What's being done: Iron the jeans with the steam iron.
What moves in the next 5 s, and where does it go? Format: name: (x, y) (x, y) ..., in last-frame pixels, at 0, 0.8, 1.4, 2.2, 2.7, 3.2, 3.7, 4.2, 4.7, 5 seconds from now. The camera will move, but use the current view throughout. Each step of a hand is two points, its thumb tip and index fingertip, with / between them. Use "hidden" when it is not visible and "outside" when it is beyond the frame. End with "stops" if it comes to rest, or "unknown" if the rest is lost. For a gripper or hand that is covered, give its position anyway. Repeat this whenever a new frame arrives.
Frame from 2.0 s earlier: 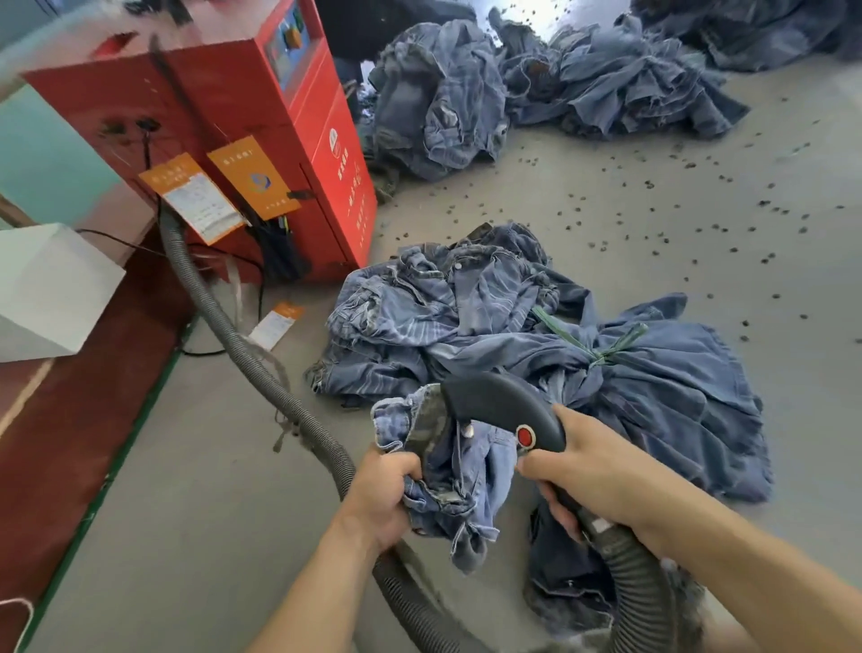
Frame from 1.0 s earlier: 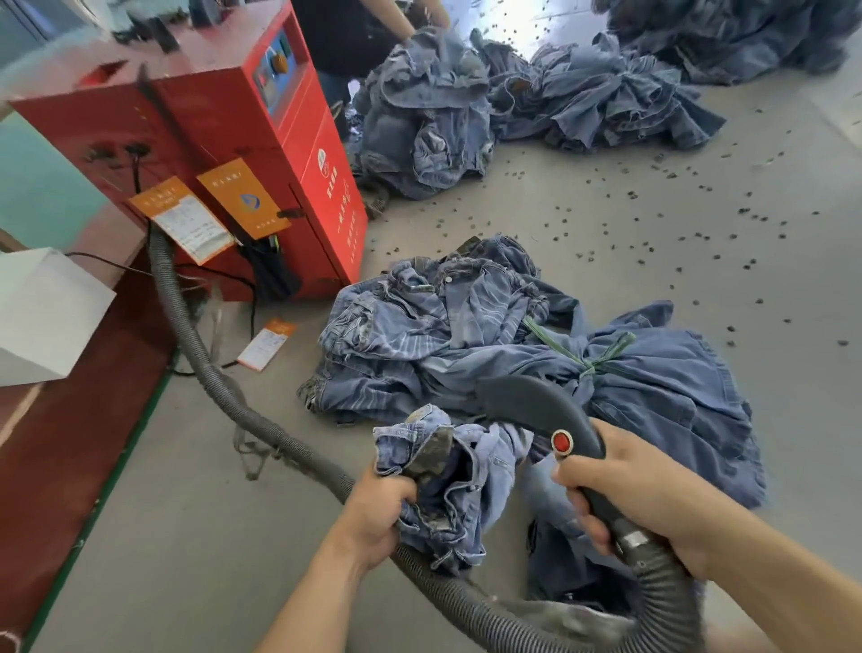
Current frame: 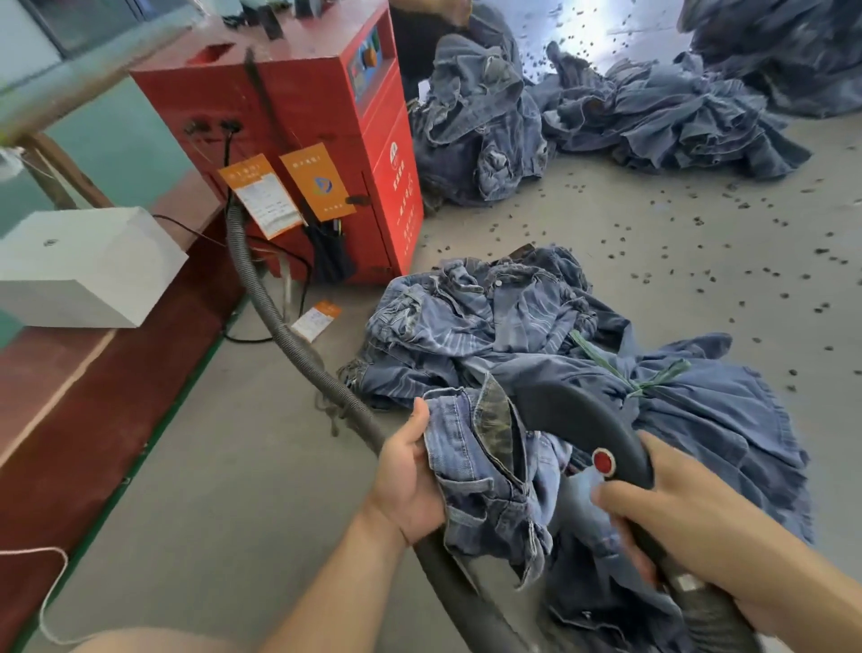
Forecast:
black steam iron with red button and hose: (595, 428) (588, 434) (594, 427) (552, 436) (574, 425) (619, 411) (560, 479) (575, 438) (618, 429) (622, 418)
blue jeans with camouflage trim: (496, 471) (505, 493) (505, 486) (513, 493) (508, 486) (501, 503) (486, 513) (484, 494) (453, 381) (438, 412)
left hand: (433, 402)/(488, 413) (468, 415)/(508, 428) (471, 425)/(508, 421) (474, 501)/(498, 454) (454, 509)/(490, 471) (438, 479)/(473, 480) (461, 503)/(485, 505) (411, 441)/(446, 447) (371, 394)/(409, 384) (361, 385)/(398, 377)
right hand: (587, 498)/(598, 478) (589, 505)/(605, 490) (579, 486)/(601, 484) (562, 494)/(585, 490) (577, 482)/(598, 476) (617, 477)/(629, 469) (566, 529)/(578, 523) (568, 484)/(582, 496) (607, 476)/(624, 479) (608, 462)/(624, 463)

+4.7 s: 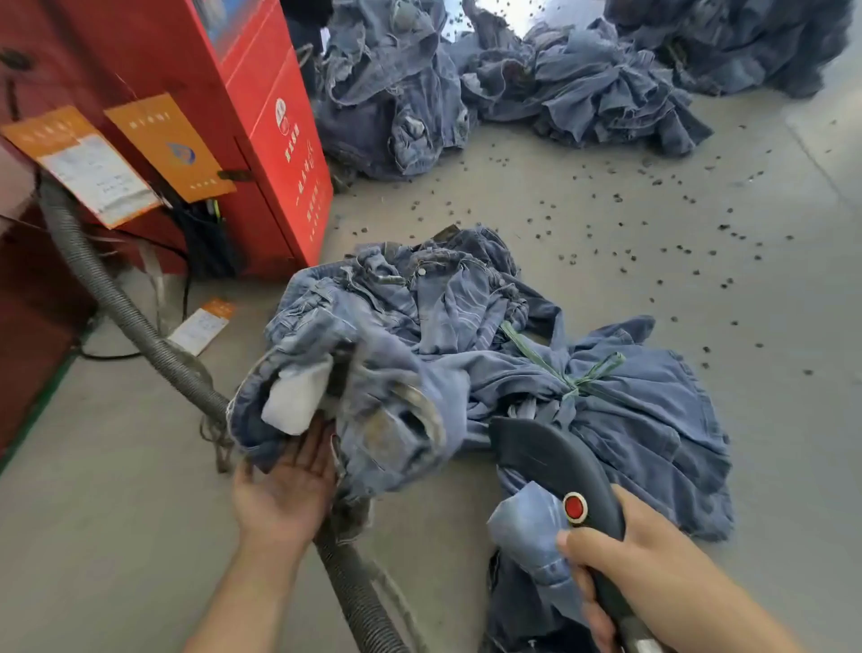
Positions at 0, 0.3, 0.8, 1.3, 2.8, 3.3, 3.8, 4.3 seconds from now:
black steam iron with red button and hose: (566, 471) (570, 457) (552, 489) (560, 472) (397, 572) (405, 514) (492, 474) (503, 492)
blue jeans with camouflage trim: (370, 404) (352, 448) (305, 499) (360, 458) (325, 561) (341, 540) (375, 517) (394, 512)
left hand: (264, 433)/(313, 416) (245, 428)/(296, 411) (109, 493)/(230, 458) (301, 424)/(337, 438) (264, 461)/(331, 447) (284, 471)/(359, 457) (361, 503)/(321, 426) (397, 424)/(399, 392)
right hand: (557, 537)/(576, 534) (557, 518)/(575, 514) (539, 570)/(555, 550) (551, 556)/(566, 538) outside/(419, 635) (402, 594)/(431, 585) (479, 602)/(505, 557) (485, 594)/(517, 554)

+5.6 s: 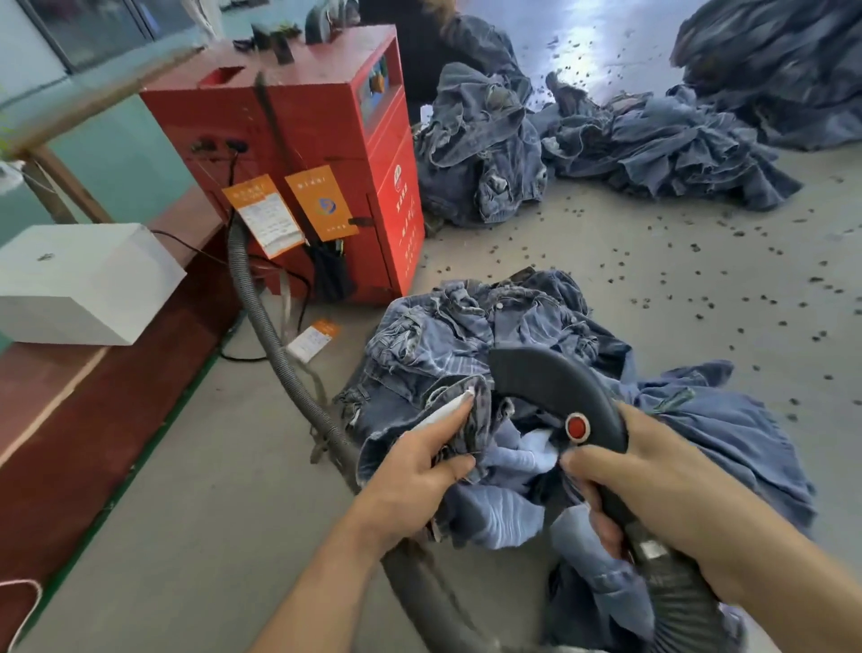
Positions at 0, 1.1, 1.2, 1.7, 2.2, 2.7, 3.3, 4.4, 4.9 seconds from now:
black steam iron with red button and hose: (566, 392) (546, 465) (581, 451) (593, 486) (555, 464) (587, 461) (539, 506) (531, 561) (505, 531)
blue jeans with camouflage trim: (485, 474) (477, 516) (477, 516) (479, 524) (475, 521) (432, 513) (428, 470) (469, 503) (475, 487)
left hand: (463, 455)/(471, 390) (431, 547)/(484, 516) (428, 562)/(472, 513) (425, 564)/(435, 499) (412, 539)/(415, 462) (361, 463)/(398, 489) (396, 453)/(386, 478) (455, 557)/(450, 561) (451, 581)/(468, 555)
right hand: (566, 464)/(578, 449) (552, 540)/(562, 526) (578, 515)/(591, 500) (592, 561)/(602, 544) (549, 535)/(561, 518) (575, 527)/(595, 535) (537, 551)/(550, 550) (524, 616)/(540, 610) (503, 575)/(512, 573)

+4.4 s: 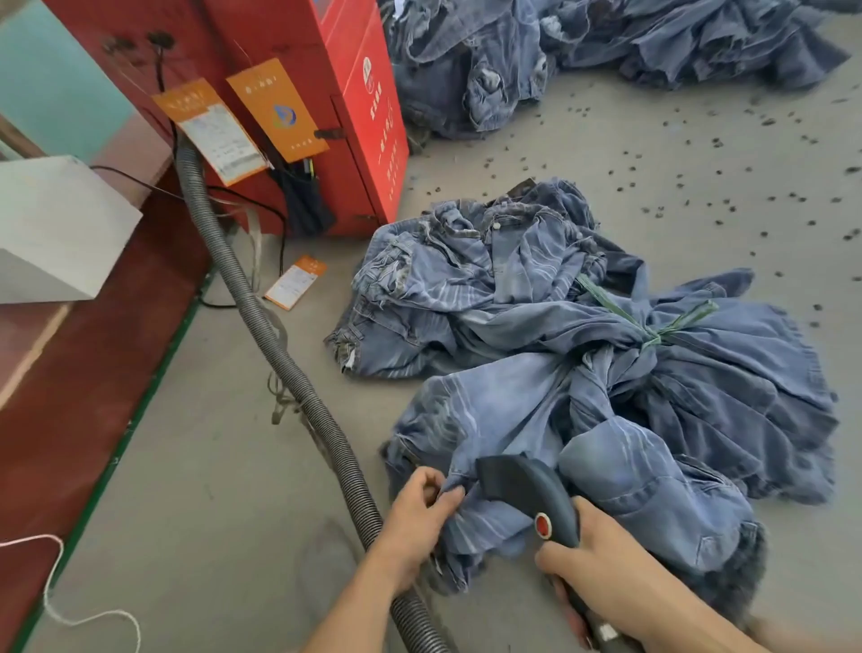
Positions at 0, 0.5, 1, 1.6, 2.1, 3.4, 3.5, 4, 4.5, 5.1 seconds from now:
black steam iron with red button and hose: (539, 494) (511, 466) (573, 454) (538, 482) (517, 449) (582, 398) (591, 429) (571, 476) (572, 487) (534, 456)
blue jeans with camouflage trim: (471, 438) (477, 421) (507, 481) (483, 494) (469, 483) (463, 427) (454, 430) (451, 424) (421, 473) (450, 492)
left hand: (460, 490)/(454, 495) (456, 514)/(473, 488) (475, 428)/(456, 401) (453, 457)/(468, 469) (443, 432)/(464, 446) (371, 358)/(366, 352) (373, 363)/(382, 352) (399, 481)/(410, 464) (414, 386)/(411, 425) (438, 387)/(434, 433)
right hand: (533, 550)/(550, 542) (509, 510)/(519, 507) (563, 516)/(575, 501) (528, 552)/(548, 534) (512, 508)/(529, 499) (561, 461)/(575, 455) (571, 494)/(585, 487) (561, 538)/(572, 524) (551, 572)/(572, 554) (518, 532)/(528, 519)

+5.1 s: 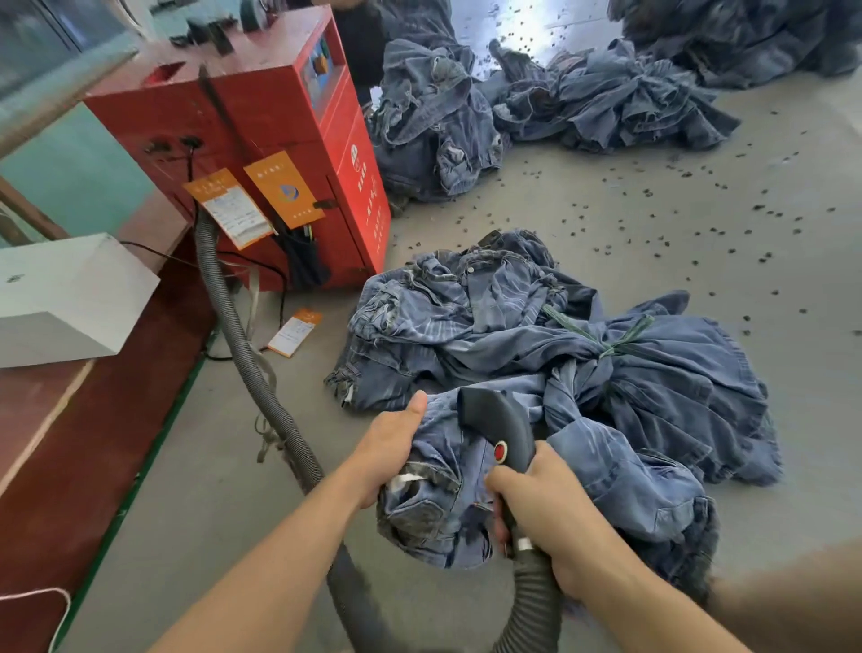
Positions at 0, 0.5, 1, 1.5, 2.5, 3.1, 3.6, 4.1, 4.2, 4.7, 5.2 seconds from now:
black steam iron with red button and hose: (502, 425) (535, 454) (477, 449) (571, 447) (480, 435) (582, 411) (491, 488) (519, 458) (514, 430) (546, 443) (553, 421)
blue jeans with camouflage trim: (442, 469) (451, 453) (440, 449) (423, 427) (429, 402) (453, 411) (436, 461) (439, 451) (416, 431) (426, 421) (435, 420)
left hand: (426, 388)/(427, 430) (425, 414)/(444, 417) (421, 410)/(441, 409) (371, 383)/(393, 387) (398, 366)/(418, 370) (512, 469)/(540, 465) (381, 550)/(375, 543) (397, 447)/(396, 454) (392, 410)/(388, 422) (376, 327)/(415, 331) (437, 368)/(451, 315)
right hand: (495, 485)/(503, 475) (517, 516)/(536, 505) (471, 506)/(486, 494) (555, 505)/(571, 496) (469, 492)/(480, 479) (560, 475)/(576, 470) (479, 548)/(490, 535) (530, 502)/(539, 486) (501, 509)/(501, 477) (527, 525)/(528, 471) (534, 499)/(541, 442)

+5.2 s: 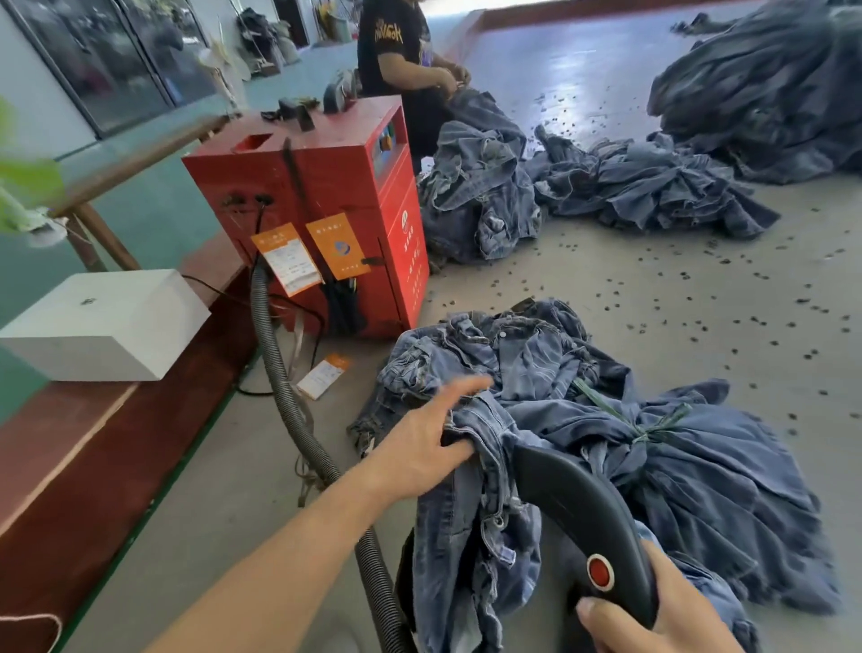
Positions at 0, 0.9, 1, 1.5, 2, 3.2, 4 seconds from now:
black steam iron with red button and hose: (593, 520) (608, 470) (575, 493) (592, 510) (565, 459) (528, 513) (631, 452)
blue jeans with camouflage trim: (474, 505) (506, 525) (492, 528) (467, 499) (479, 494) (470, 478) (519, 456)
left hand: (472, 443)/(491, 391) (454, 429)/(469, 447) (448, 424)/(463, 440) (400, 403)/(419, 418) (415, 422)/(443, 438) (414, 423)/(447, 425) (406, 412)/(429, 400)
right hand: (568, 605)/(579, 542) (590, 548)/(612, 539) (560, 573)/(576, 551) (578, 587)/(591, 565) (553, 513)/(573, 508) (519, 584)/(542, 569) (607, 518)/(622, 508)

